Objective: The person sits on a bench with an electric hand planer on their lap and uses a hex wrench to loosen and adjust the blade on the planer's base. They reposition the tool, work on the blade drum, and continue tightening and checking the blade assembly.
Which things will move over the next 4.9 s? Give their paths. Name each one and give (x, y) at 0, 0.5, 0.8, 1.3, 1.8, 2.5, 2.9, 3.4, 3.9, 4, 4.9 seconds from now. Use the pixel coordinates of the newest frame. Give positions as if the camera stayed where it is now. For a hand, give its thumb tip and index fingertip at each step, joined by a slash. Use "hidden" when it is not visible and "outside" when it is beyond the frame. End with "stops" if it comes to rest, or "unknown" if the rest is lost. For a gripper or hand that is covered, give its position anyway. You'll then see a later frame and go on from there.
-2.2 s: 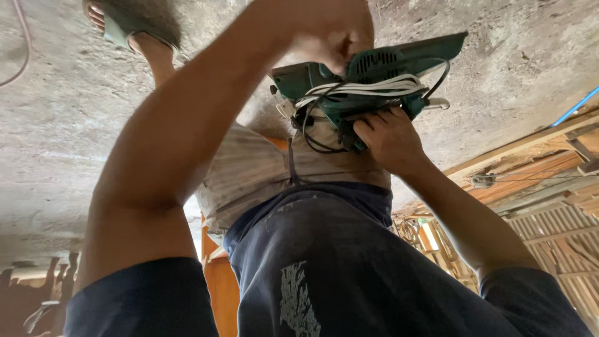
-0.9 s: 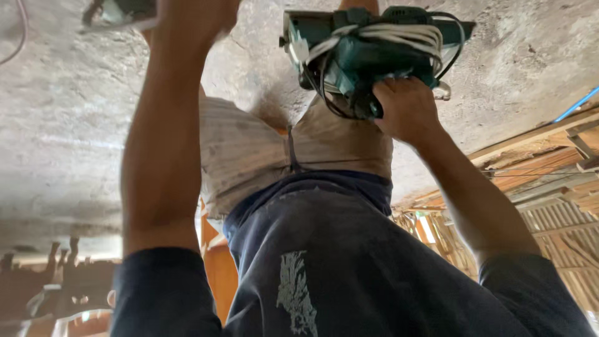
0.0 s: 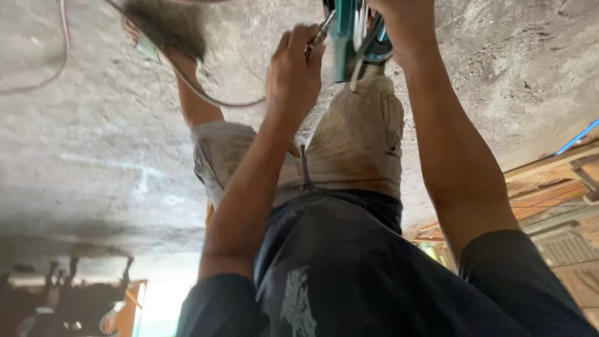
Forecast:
green electric hand planer: (356, 33) (331, 15) (359, 41) (387, 79) (377, 75) (378, 78) (379, 83) (369, 66) (335, 13) (335, 19) (396, 23)
red air hose with metal nozzle: (316, 37) (279, 79) (265, 99) (314, 65) (318, 70) (308, 76) (314, 65) (285, 58) (218, 46) (203, 20) outside
left hand: (313, 52)/(309, 47) (279, 88)/(274, 77) (269, 106)/(271, 95) (309, 67)/(316, 60) (321, 72)/(327, 66) (306, 81)/(308, 74) (308, 72)/(309, 61) (285, 77)/(287, 64) (196, 29)/(201, 21) (195, 29)/(200, 24) outside
right hand: outside/(371, 0) outside (403, 29)/(402, 35) (427, 98)/(413, 83) (422, 100)/(406, 88) (426, 111)/(416, 105) (426, 107)/(418, 106) (414, 97)/(402, 80) (360, 83)/(367, 62) (362, 88)/(369, 66) (405, 90)/(416, 77)

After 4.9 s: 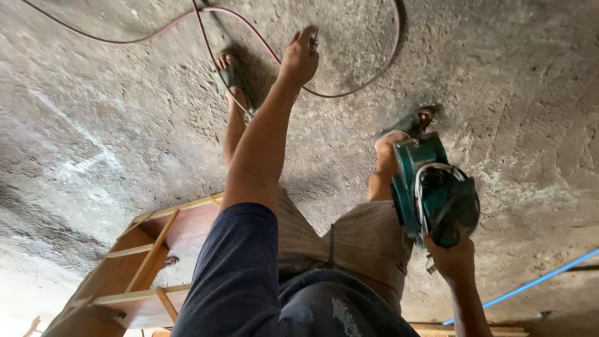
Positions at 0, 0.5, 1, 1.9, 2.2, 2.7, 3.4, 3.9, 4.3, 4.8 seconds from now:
green electric hand planer: (435, 192) (426, 185) (397, 144) (456, 123) (454, 121) (446, 135) (458, 164) (396, 185) (214, 85) outside
red air hose with metal nozzle: (313, 40) (283, 205) (205, 157) (269, 88) (256, 125) (257, 110) outside (259, 83) outside outside
left hand: (314, 31)/outside (337, 246)/(351, 233) (249, 117)/(228, 111) (275, 79)/(268, 78) (277, 92)/(276, 92) (294, 92)/(291, 82) outside (284, 129)/(287, 91) outside outside
right hand: (426, 237)/(435, 231) (409, 232)/(427, 219) (400, 195)/(414, 178) (461, 166)/(478, 148) (459, 168)/(478, 148) (445, 186)/(469, 158) (452, 218)/(486, 194) (383, 182)/(409, 165) (145, 55)/(174, 33) outside

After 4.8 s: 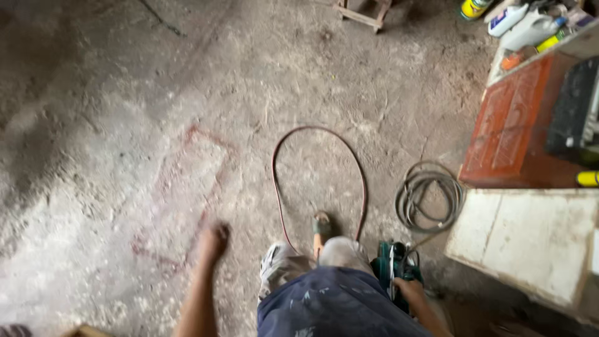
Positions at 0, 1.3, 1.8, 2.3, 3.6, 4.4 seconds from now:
green electric hand planer: (398, 270) outside outside hidden outside outside
right hand: (385, 277)/(389, 281) outside outside outside outside outside

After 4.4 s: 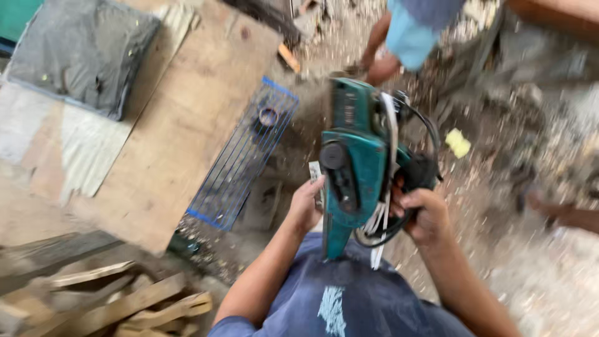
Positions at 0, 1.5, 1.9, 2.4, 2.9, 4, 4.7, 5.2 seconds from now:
green electric hand planer: (360, 164) outside outside outside outside outside outside outside
silver planer blade: (316, 178) outside outside outside hidden outside outside outside
left hand: (322, 177)/(330, 177) outside outside outside outside outside outside outside
right hand: (408, 195)/(401, 181) outside outside outside outside outside outside outside

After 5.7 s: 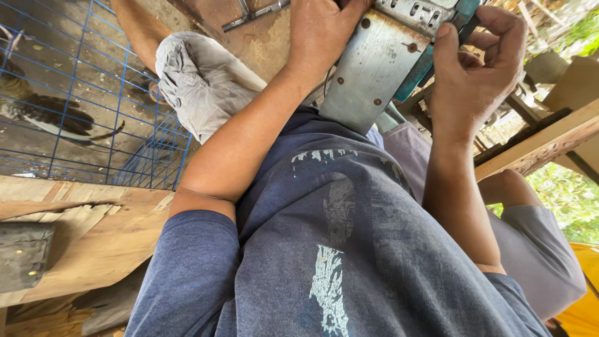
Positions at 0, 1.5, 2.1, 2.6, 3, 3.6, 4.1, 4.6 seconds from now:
green electric hand planer: (391, 51) (377, 41) (371, 41) (365, 53) (357, 53) (353, 63) (368, 41) (352, 44)
dark blade clamp plate with holes: hidden outside outside (365, 8) (351, 20) (358, 42) (333, 69) (341, 20)
right hand: (446, 27)/(478, 22) (423, 44)/(455, 30) (420, 30)/(452, 21) (417, 36)/(471, 1) (418, 32)/outside (430, 55)/(419, 20) (444, 36)/(422, 1) (429, 22)/outside

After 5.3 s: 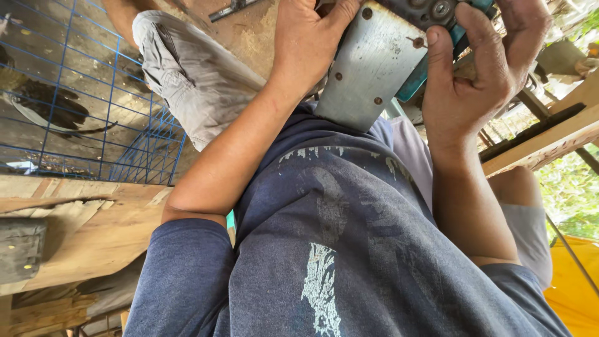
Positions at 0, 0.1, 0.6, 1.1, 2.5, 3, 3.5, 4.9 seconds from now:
green electric hand planer: (388, 51) (389, 46) (383, 43) (382, 50) (386, 35) (373, 40) (373, 43) (378, 46)
dark blade clamp plate with holes: (426, 7) (418, 2) outside (414, 4) (403, 3) (382, 6) (382, 6) (396, 3)
right hand: (431, 41)/(456, 20) (430, 42)/(456, 20) (437, 31)/(454, 19) (436, 24)/(477, 28) (439, 28)/(482, 16) (413, 29)/(460, 16) (412, 27)/(459, 16) (418, 21)/(470, 8)

